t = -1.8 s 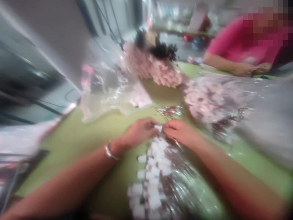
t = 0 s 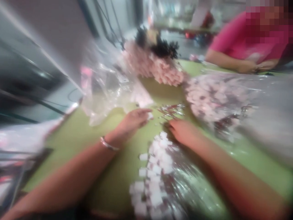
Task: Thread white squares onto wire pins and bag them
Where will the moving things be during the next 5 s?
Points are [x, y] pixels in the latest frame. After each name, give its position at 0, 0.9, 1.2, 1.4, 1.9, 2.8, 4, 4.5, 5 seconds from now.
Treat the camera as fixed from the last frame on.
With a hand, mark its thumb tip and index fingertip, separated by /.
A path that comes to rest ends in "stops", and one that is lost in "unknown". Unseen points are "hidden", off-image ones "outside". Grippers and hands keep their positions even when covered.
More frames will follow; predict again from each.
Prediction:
white square: [150, 116] [155, 121] [156, 123] [157, 124] [156, 129] [149, 136] [149, 136] hidden hidden
white square: hidden hidden hidden hidden hidden [141, 109] [158, 125] [156, 134] [149, 136]
wire pin: [167, 122] [162, 124] [163, 124] [162, 125] [163, 131] hidden hidden hidden hidden
wire pin: hidden hidden hidden hidden hidden [167, 119] [162, 127] [162, 135] hidden
left hand: [151, 115]/[152, 112] [156, 121]/[157, 119] [156, 122]/[157, 120] [158, 124]/[160, 124] [143, 108]/[145, 108] [139, 113]/[141, 109] [158, 125]/[158, 123] [149, 111]/[151, 108] [136, 110]/[141, 108]
right hand: [171, 128]/[171, 129] [167, 127]/[167, 133] [169, 128]/[169, 132] [169, 128]/[167, 130] [166, 132]/[167, 138] [170, 120]/[170, 122] [165, 129]/[167, 135] [164, 134]/[168, 141] [166, 125]/[165, 128]

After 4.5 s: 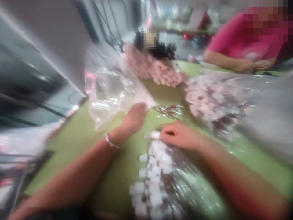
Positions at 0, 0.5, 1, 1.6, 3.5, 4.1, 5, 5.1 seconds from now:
white square: hidden [138, 110] [152, 118] [154, 121] hidden hidden hidden hidden
white square: hidden hidden hidden hidden hidden [144, 115] [150, 118] [152, 118]
left hand: [148, 112]/[150, 109] [136, 111]/[140, 109] [152, 120]/[153, 116] [154, 123]/[155, 120] [144, 109]/[146, 107] [144, 119]/[146, 114] [153, 122]/[155, 115] [154, 123]/[156, 115]
right hand: [163, 135]/[167, 141] [165, 125]/[164, 128] [166, 122]/[165, 125] [167, 122]/[166, 124] unknown

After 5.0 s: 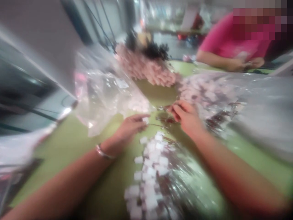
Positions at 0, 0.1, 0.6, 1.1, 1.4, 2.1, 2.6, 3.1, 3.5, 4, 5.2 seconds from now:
white square: [146, 120] [147, 120] [152, 124] [152, 125] [154, 128] [162, 135] hidden hidden hidden hidden hidden
wire pin: [166, 109] [167, 110] [157, 123] [158, 124] [158, 127] hidden hidden hidden hidden hidden hidden
wire pin: hidden hidden hidden hidden hidden hidden hidden hidden hidden [163, 115] [159, 120]
left hand: [148, 124]/[150, 116] [149, 124]/[151, 116] [152, 125]/[153, 122] [151, 123]/[152, 123] [153, 127]/[154, 126] [162, 137]/[164, 137] [154, 126]/[154, 128] [135, 111]/[141, 106] [135, 118]/[138, 120] [133, 112]/[136, 111] [152, 120]/[152, 118]
right hand: [174, 106]/[174, 108] [171, 110]/[170, 113] [161, 123]/[161, 126] [162, 124]/[161, 126] [159, 127]/[159, 129] [169, 125]/[166, 124] [166, 117]/[164, 118] [170, 111]/[168, 112] [173, 110]/[169, 110] [166, 116]/[163, 117] [164, 122]/[163, 126]

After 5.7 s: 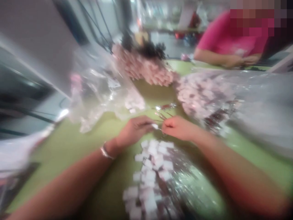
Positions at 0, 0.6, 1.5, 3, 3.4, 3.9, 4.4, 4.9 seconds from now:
white square: hidden hidden [139, 115] [148, 121] [150, 127] [152, 139] [153, 134] [153, 134]
wire pin: hidden hidden [155, 118] [155, 122] [154, 127] [160, 143] hidden hidden
left hand: [153, 127]/[155, 125] [153, 129]/[155, 128] [139, 117]/[140, 114] [147, 121]/[149, 121] [151, 127]/[153, 127] [130, 115]/[132, 112] [131, 114]/[135, 113] [132, 116]/[134, 114]
right hand: [164, 132]/[165, 136] [159, 132]/[164, 139] [158, 121]/[157, 123] [162, 123]/[163, 129] [159, 128]/[160, 131] [165, 139]/[166, 144] [173, 116]/[173, 121] [166, 118]/[164, 117]

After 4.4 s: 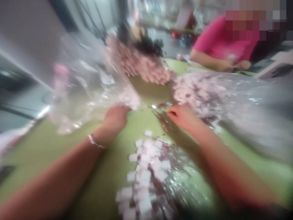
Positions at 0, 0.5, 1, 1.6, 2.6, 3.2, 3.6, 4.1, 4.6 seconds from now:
white square: hidden [126, 113] [143, 119] [144, 119] [142, 115] [145, 118] [147, 122] [148, 126] [148, 132]
left hand: [125, 112]/[130, 111] [127, 114]/[129, 112] [146, 121]/[144, 117] [146, 123]/[146, 117] [144, 119]/[144, 114] [147, 120]/[148, 116] [147, 123]/[149, 121] [149, 128]/[152, 125] [130, 113]/[133, 106]
right hand: [169, 115]/[169, 120] [162, 117]/[160, 116] [161, 114]/[160, 112] [161, 114]/[161, 116] [157, 127]/[158, 128] [156, 122]/[155, 126] [158, 123]/[159, 127] [155, 126]/[155, 129] [159, 117]/[159, 120]

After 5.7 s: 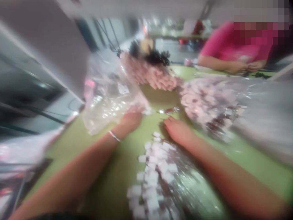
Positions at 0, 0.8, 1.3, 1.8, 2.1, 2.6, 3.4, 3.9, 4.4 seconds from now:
white square: hidden hidden [152, 127] [154, 130] [157, 132] [156, 137] [157, 135] [157, 135] hidden
wire pin: hidden [167, 124] [159, 126] [160, 128] [161, 132] [159, 134] hidden hidden hidden
wire pin: hidden hidden hidden hidden hidden hidden [166, 116] [157, 126] [154, 133]
left hand: [142, 114]/[144, 110] [142, 129]/[144, 131] [153, 127]/[154, 124] [152, 129]/[154, 129] [154, 131]/[155, 131] [154, 136]/[155, 135] [145, 129]/[147, 129] [150, 127]/[151, 123] [149, 122]/[149, 128]
right hand: [168, 126]/[166, 126] [170, 125]/[170, 126] [164, 128]/[164, 131] [164, 130]/[164, 133] [162, 132]/[164, 137] [162, 137]/[164, 141] [170, 118]/[169, 119] [162, 127]/[161, 129] [156, 134]/[157, 138]

